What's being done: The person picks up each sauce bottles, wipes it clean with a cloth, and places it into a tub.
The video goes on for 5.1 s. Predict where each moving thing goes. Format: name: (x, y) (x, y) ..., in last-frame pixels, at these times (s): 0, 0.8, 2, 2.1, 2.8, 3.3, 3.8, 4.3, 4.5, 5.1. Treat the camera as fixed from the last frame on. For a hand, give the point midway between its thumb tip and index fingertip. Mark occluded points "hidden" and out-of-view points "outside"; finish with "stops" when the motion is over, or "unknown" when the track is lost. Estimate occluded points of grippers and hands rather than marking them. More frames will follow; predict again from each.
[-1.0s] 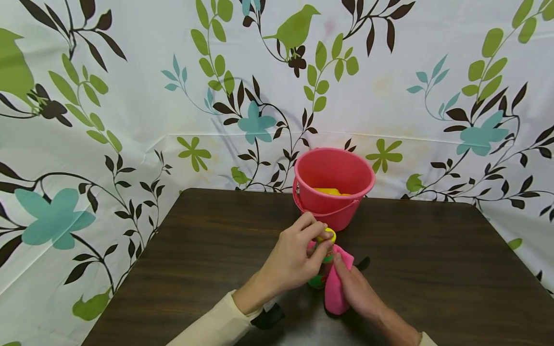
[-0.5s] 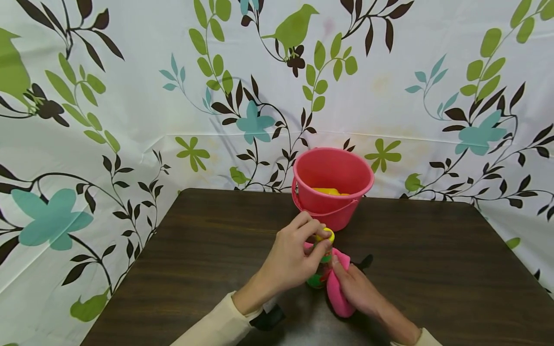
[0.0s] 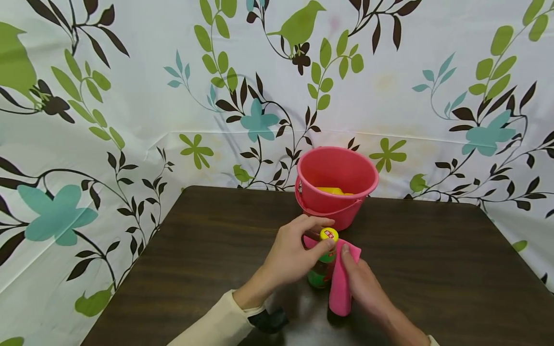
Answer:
pink cloth: (341, 277) (347, 252) (335, 252) (335, 252) (334, 272) (338, 281) (339, 279) (340, 281) (341, 277) (343, 255)
right hand: (328, 255) (343, 234) (323, 224) (322, 225) (319, 243) (320, 263) (317, 264) (322, 275) (323, 262) (329, 236)

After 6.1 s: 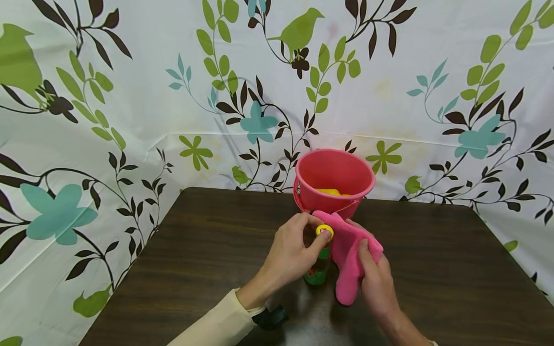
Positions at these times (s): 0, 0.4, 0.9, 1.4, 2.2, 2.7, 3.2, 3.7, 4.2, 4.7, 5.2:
pink cloth: (350, 253) (338, 259) (332, 253) (329, 267) (332, 275) (331, 274) (336, 278) (339, 258) (347, 240) (355, 247) (351, 259)
right hand: (344, 229) (326, 233) (314, 232) (309, 244) (307, 267) (311, 268) (317, 262) (324, 231) (344, 224) (352, 222) (341, 231)

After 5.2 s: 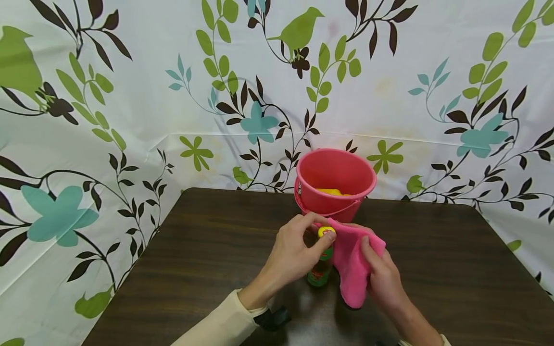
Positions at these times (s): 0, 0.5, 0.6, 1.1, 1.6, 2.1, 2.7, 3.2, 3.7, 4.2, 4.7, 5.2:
pink cloth: (352, 259) (340, 263) (337, 261) (334, 258) (333, 266) (335, 275) (335, 275) (338, 274) (339, 270) (344, 244) (351, 235) (356, 246)
right hand: (342, 232) (321, 230) (319, 230) (313, 235) (308, 250) (309, 262) (311, 270) (312, 269) (321, 248) (336, 220) (350, 212) (353, 217)

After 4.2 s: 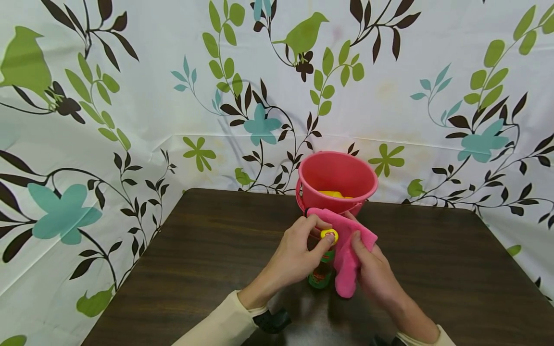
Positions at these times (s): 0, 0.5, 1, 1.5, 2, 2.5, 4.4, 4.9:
pink cloth: (346, 246) (354, 237) (358, 248) (354, 266) (339, 267) (333, 264) (340, 279) (341, 271)
right hand: (338, 222) (353, 214) (356, 219) (337, 231) (321, 230) (316, 229) (317, 276) (319, 245)

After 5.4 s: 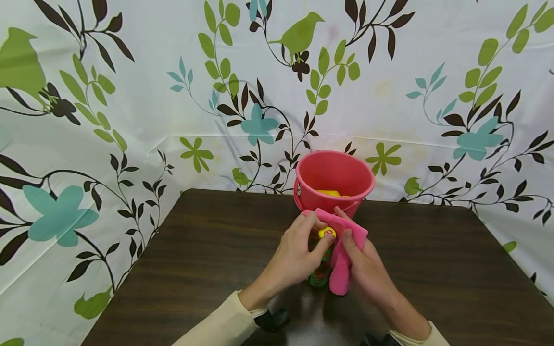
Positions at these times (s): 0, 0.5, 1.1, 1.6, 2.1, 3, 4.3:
pink cloth: (342, 246) (348, 244) (344, 267) (332, 265) (330, 265) (334, 274) (336, 273)
right hand: (328, 218) (343, 215) (328, 231) (317, 233) (309, 243) (312, 272) (319, 249)

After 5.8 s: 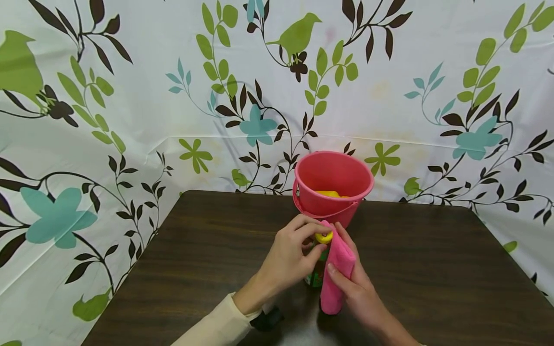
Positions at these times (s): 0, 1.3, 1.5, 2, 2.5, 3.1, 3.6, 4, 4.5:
pink cloth: (337, 267) (330, 267) (332, 270) (333, 276) (332, 275) (333, 275) (340, 277) (340, 261) (345, 235)
right hand: (322, 242) (307, 250) (306, 257) (309, 268) (313, 274) (314, 273) (317, 270) (318, 237) (339, 217)

